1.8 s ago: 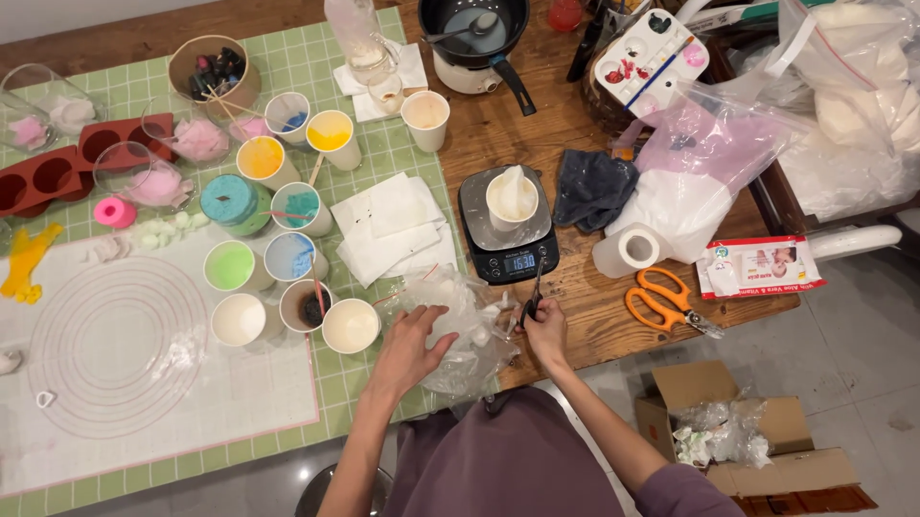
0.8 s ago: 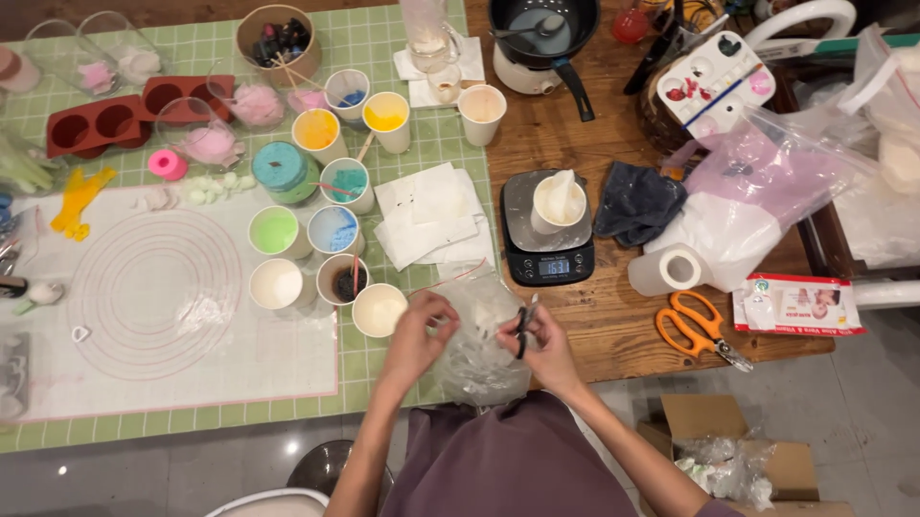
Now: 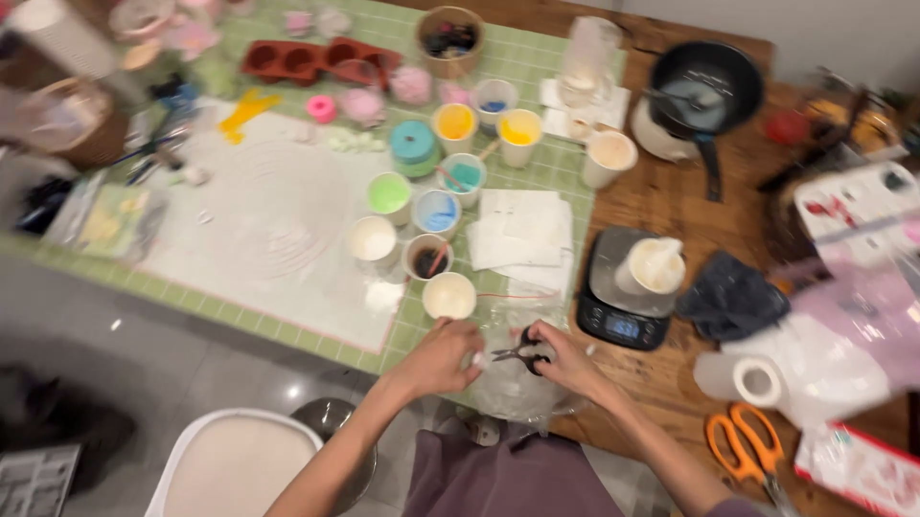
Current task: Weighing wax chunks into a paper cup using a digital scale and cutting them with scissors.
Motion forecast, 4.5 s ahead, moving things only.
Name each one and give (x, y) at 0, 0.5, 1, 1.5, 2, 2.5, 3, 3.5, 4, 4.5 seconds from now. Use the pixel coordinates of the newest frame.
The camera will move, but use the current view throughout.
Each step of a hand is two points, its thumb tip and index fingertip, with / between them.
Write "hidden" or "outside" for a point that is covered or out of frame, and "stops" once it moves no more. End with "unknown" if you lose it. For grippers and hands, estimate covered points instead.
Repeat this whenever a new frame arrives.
small black scissors: (523, 352) (580, 327) (604, 312) (579, 334) (579, 319) (565, 324) (593, 347) (647, 362) (676, 388) (695, 379)
clear plastic bag of white wax: (517, 371) (541, 375) (529, 368) (555, 369) (555, 368) (541, 368) (525, 364) (562, 361) (554, 361) (554, 361)
left hand: (469, 373)/(471, 360) (542, 329)/(528, 295) (568, 340)/(566, 335) (546, 308)/(556, 314) (544, 326)/(540, 315) (516, 328)/(520, 326) (451, 337)/(448, 334) (540, 336)/(528, 320) (579, 340)/(574, 336) (626, 260)/(615, 254)
right hand: (538, 367)/(536, 343) (563, 345)/(569, 324) (583, 322)/(591, 306) (551, 351)/(561, 322) (557, 329)/(567, 307) (538, 335)/(548, 320) (578, 358)/(597, 350) (633, 375)/(646, 373) (661, 391)/(664, 387) (686, 375)/(672, 378)

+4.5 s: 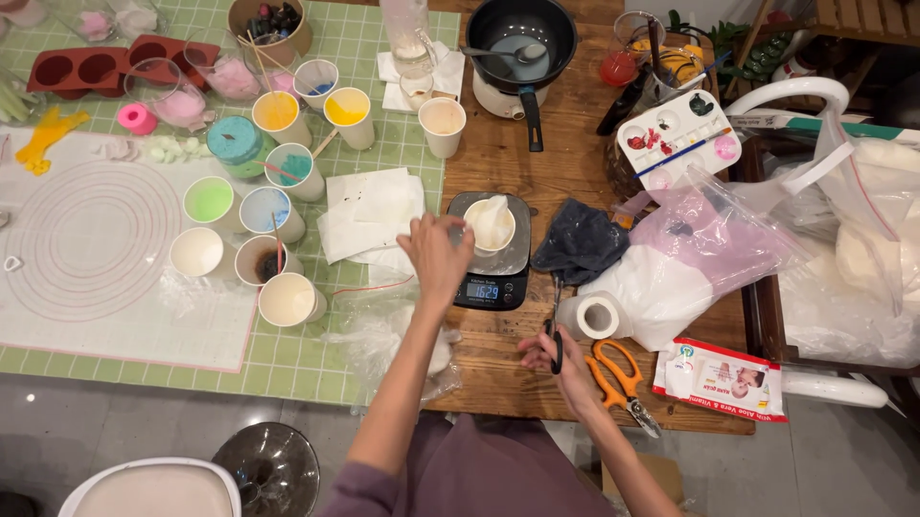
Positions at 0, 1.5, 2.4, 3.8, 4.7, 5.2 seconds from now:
small black scissors: (555, 336) (501, 267) (502, 273) (510, 281) (516, 292) (517, 341)
left hand: (472, 233)/(461, 229) (453, 243)/(452, 236) (451, 243)/(450, 236) (447, 250)/(447, 244) (443, 254)/(442, 245) (458, 269)/(432, 227)
right hand: (544, 335)/(537, 340) (521, 249)/(501, 285) (516, 271)/(511, 303) (503, 300)/(538, 283) (513, 299)/(525, 323) (520, 357)/(527, 351)

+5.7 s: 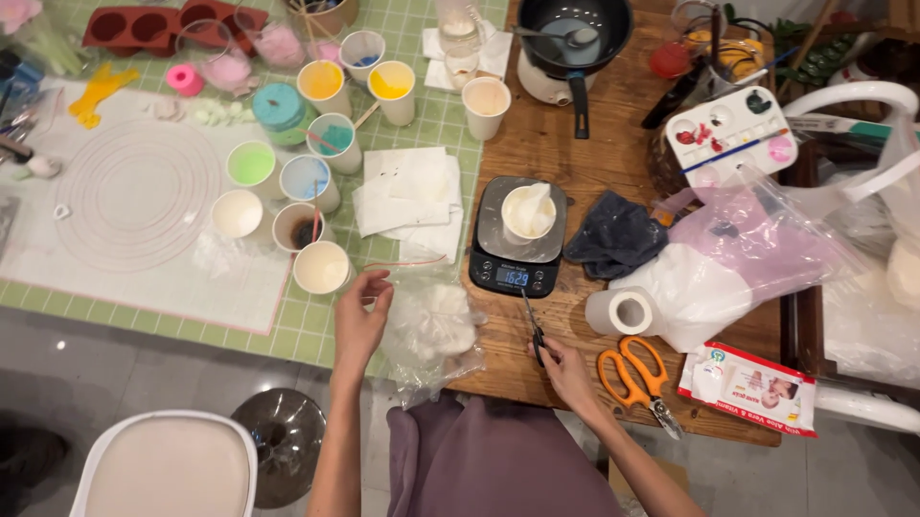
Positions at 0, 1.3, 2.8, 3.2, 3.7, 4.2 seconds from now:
small black scissors: (535, 330) (470, 298) (476, 288) (462, 284) stops
left hand: (389, 290)/(386, 272) (378, 286)/(364, 278) (422, 307)/(421, 299) (417, 310)/(417, 298) (395, 292)/(389, 292) (409, 294)/(407, 289)
right hand: (538, 348)/(531, 345) (456, 308)/(467, 303) (458, 304)/(468, 286) (449, 305)/(469, 294) (465, 300)/(479, 297) (449, 299)/(455, 291)

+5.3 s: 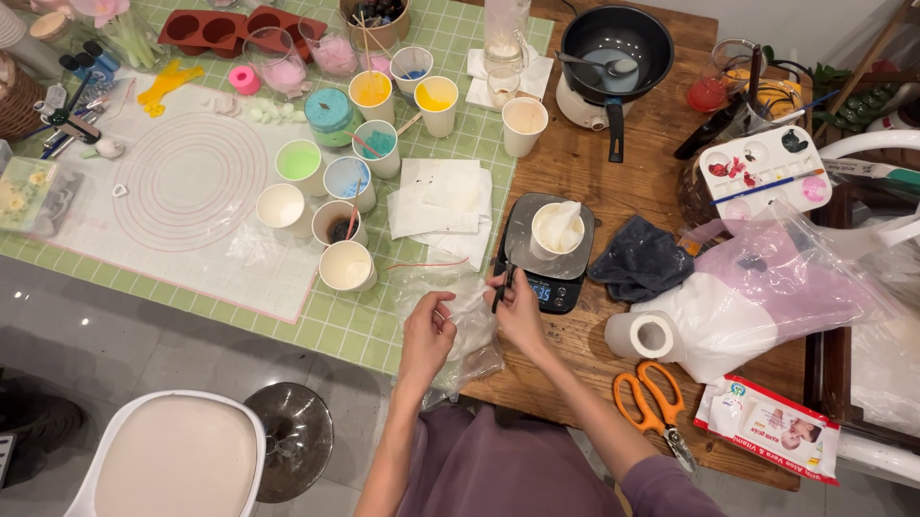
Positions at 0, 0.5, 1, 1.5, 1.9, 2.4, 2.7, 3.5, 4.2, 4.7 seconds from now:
small black scissors: (503, 281) (504, 287) (490, 275) (494, 279) (529, 282) (525, 300) (523, 320) (481, 335) (473, 346) (491, 324)
clear plastic bag of white wax: (463, 325) (462, 324) (461, 326) (456, 327) (453, 315) (458, 317) (456, 322) (444, 327) (445, 326) (453, 321)
left hand: (448, 325)/(452, 297) (448, 323)/(453, 300) (438, 323)/(443, 300) (434, 305)/(430, 304) (388, 291)/(378, 286) (469, 343)/(467, 321) (455, 377)/(441, 386) (419, 350)/(406, 361) (398, 345)/(401, 311) (478, 374)/(473, 362)
right hand: (488, 293)/(500, 283) (483, 289)/(495, 282) (482, 290)/(492, 290) (487, 297)/(496, 287) (508, 286)/(527, 287) (507, 313)/(518, 297) (511, 339)/(524, 327) (472, 349)/(465, 341) (481, 366)/(479, 344) (475, 340)/(482, 326)

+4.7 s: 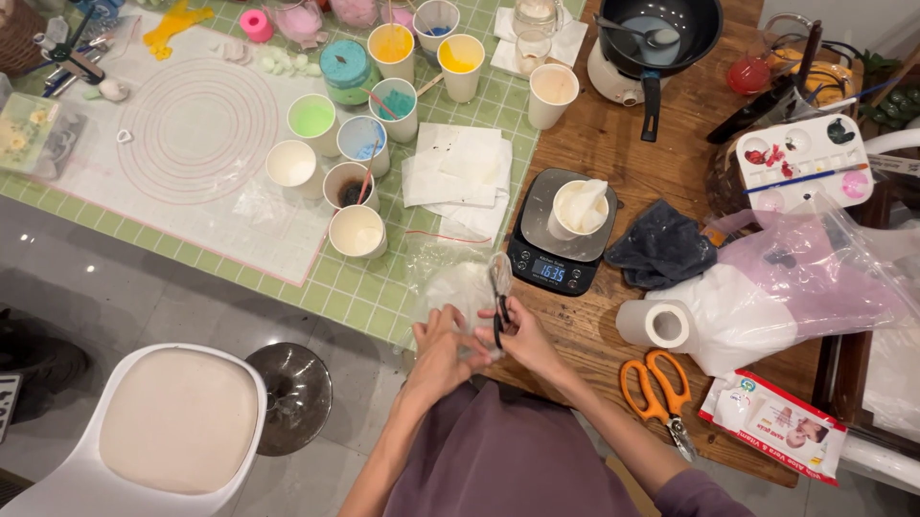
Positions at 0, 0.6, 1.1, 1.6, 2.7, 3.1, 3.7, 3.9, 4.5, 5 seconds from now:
small black scissors: (499, 310) (483, 320) (481, 319) (483, 315) (464, 323) (478, 336) (456, 347) (445, 346) (443, 378) (431, 365)
clear plastic bag of white wax: (460, 304) (455, 302) (454, 303) (451, 306) (454, 311) (455, 314) (432, 321) stops
left hand: (482, 360)/(478, 348) (459, 321)/(450, 317) (468, 351)/(469, 346) (443, 323)/(436, 323) (422, 346)/(429, 336) (428, 347)/(427, 339) (410, 364)/(409, 319) (408, 367)/(413, 329) (409, 365)/(404, 327) (405, 357)/(403, 324)
right hand: (481, 326)/(489, 311) (486, 339)/(487, 322) (476, 337)/(481, 322) (479, 336)/(490, 326) (470, 341)/(468, 336) (485, 351)/(495, 350) (464, 364)/(480, 351) (453, 365)/(479, 351) (442, 395)/(480, 379) (425, 387)/(465, 373)

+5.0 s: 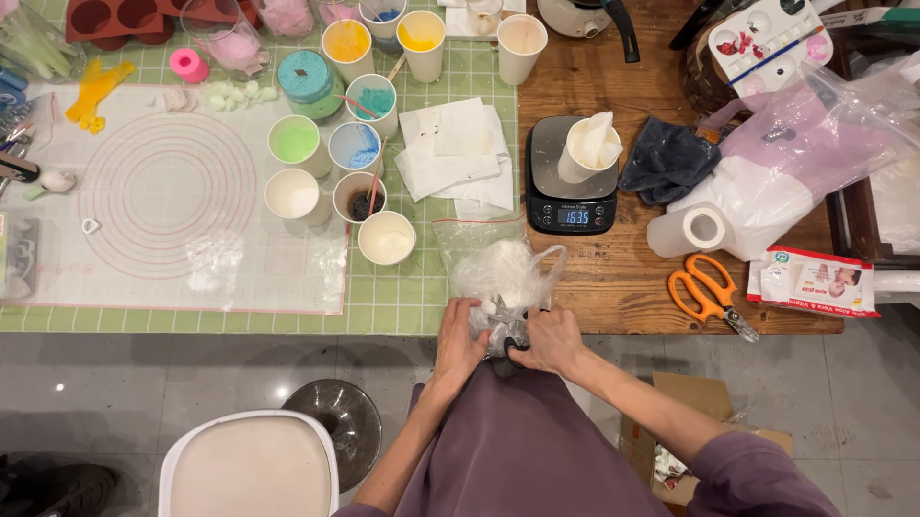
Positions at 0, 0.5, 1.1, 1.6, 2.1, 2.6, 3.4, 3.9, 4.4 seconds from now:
small black scissors: (509, 333) (507, 334) (511, 327) (525, 328) (518, 325) (525, 324) (528, 325) (550, 319) (600, 175)
small white wax chunk: hidden hidden hidden hidden hidden hidden hidden (515, 291) (599, 128)
left hand: (487, 332)/(476, 302) (478, 330)/(472, 302) (475, 329)/(473, 304) (467, 325)/(470, 296) (476, 328)/(487, 300) (476, 326)/(486, 303) (484, 322)/(492, 296) (482, 311)/(486, 291) (477, 310)/(482, 293)
right hand: (512, 354)/(543, 329) (510, 347)/(537, 325) (516, 342)/(535, 336) (527, 340)/(544, 329) (521, 338)/(544, 348) (531, 339)/(547, 339) (523, 334)/(538, 350) (552, 335)/(555, 344) (604, 176)/(604, 204)

